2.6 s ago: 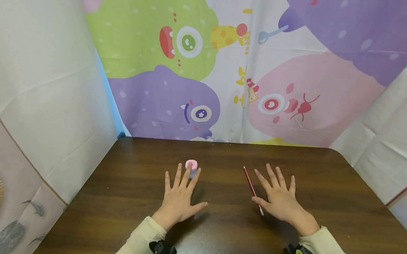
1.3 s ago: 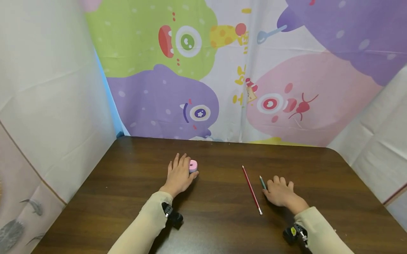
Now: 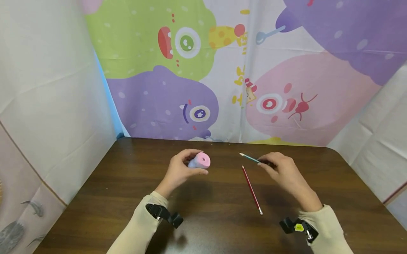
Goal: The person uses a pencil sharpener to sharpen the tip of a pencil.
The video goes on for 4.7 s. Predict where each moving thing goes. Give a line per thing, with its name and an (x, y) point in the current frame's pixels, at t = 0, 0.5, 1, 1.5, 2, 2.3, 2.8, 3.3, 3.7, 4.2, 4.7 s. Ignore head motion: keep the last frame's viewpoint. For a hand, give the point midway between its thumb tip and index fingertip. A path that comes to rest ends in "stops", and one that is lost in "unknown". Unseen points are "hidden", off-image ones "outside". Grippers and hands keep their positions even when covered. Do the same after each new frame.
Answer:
blue and pink pencil sharpener: (200, 162) (206, 169) (209, 176) (209, 175) (206, 176) (204, 173) (204, 175) (207, 176) (208, 176) (205, 177) (210, 181)
short green pencil: (253, 159) (239, 170) (231, 177) (225, 175) (223, 177) (221, 173) (221, 176) (224, 177) (225, 178) (222, 179) (227, 183)
left hand: (203, 161) (207, 169) (210, 175) (210, 174) (208, 175) (205, 172) (205, 173) (208, 175) (210, 175) (207, 176) (212, 179)
right hand: (254, 162) (243, 170) (232, 176) (227, 173) (222, 175) (230, 170) (230, 174) (232, 173) (236, 176) (229, 178) (230, 183)

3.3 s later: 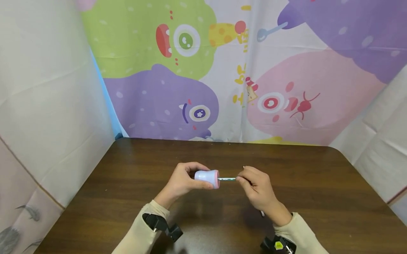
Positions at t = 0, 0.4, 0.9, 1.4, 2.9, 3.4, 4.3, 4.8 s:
blue and pink pencil sharpener: (207, 179) (208, 179) (205, 179) (211, 183) (210, 182) (213, 185) (213, 176) (211, 178)
short green pencil: (225, 179) (226, 179) (223, 182) (228, 185) (226, 183) (230, 186) (228, 177) (226, 178)
left hand: (208, 176) (210, 177) (207, 177) (213, 180) (212, 178) (215, 182) (212, 173) (210, 175)
right hand: (233, 175) (237, 178) (230, 180) (231, 185) (225, 178) (229, 184) (226, 175) (222, 178)

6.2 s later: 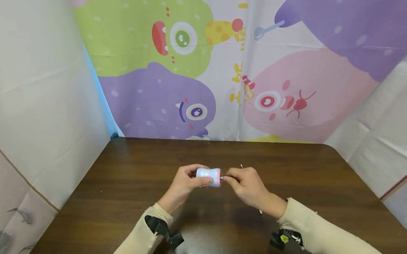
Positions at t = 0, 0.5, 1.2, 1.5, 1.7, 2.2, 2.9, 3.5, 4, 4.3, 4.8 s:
short green pencil: (225, 178) (229, 185) (224, 177) (223, 180) (222, 179) (227, 182) (225, 179) (225, 183) (228, 181) (225, 181) (226, 184)

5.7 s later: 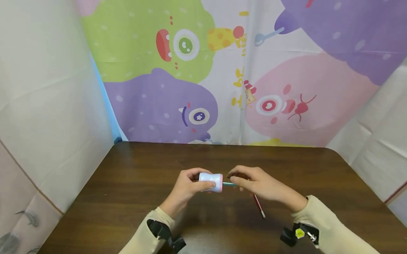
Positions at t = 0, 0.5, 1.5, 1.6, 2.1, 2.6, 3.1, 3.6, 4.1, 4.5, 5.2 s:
short green pencil: (228, 184) (229, 180) (229, 182) (230, 181) (230, 178) (231, 179) (234, 182) (237, 185) (240, 186) (243, 180) (262, 167)
right hand: (225, 179) (228, 179) (224, 180) (224, 179) (226, 176) (223, 178) (231, 183) (235, 185) (238, 185) (244, 179) (252, 165)

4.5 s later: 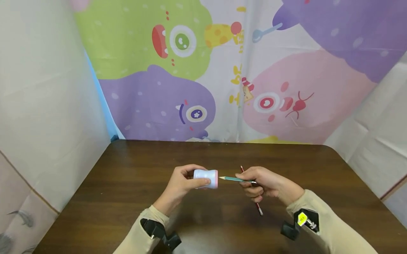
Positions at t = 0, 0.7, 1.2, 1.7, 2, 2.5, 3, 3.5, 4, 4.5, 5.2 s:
short green pencil: (238, 180) (259, 161) (278, 162) (275, 173) (273, 173) (271, 175) stops
long red pencil: (258, 207) (258, 207) (258, 207) (258, 207) (258, 207) (258, 207) (258, 207) (258, 207) (258, 207) (249, 189) (251, 183)
right hand: (241, 178) (249, 163) (267, 160) (268, 170) (265, 171) (266, 171) (266, 172) (260, 170) (245, 184) (245, 186) (247, 181)

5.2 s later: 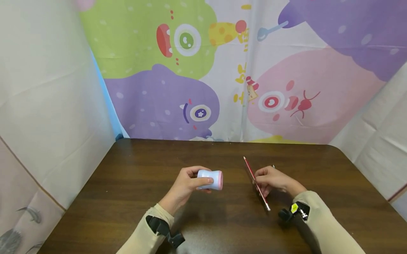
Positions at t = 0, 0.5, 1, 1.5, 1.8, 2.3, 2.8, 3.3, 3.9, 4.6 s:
blue and pink pencil sharpener: (210, 179) (208, 178) (207, 176) (207, 177) (206, 176) (208, 177) (205, 174) (205, 175) (204, 175) (199, 170)
long red pencil: (256, 183) (249, 166) (248, 170) (241, 178) (235, 177) (237, 177) (234, 175) (234, 175) (233, 174) (228, 170)
left hand: (211, 175) (209, 173) (208, 171) (208, 172) (207, 172) (208, 172) (205, 170) (205, 170) (205, 170) (200, 166)
right hand: (251, 181) (250, 167) (254, 169) (252, 175) (250, 178) (248, 179) (244, 175) (244, 174) (246, 173) (242, 166)

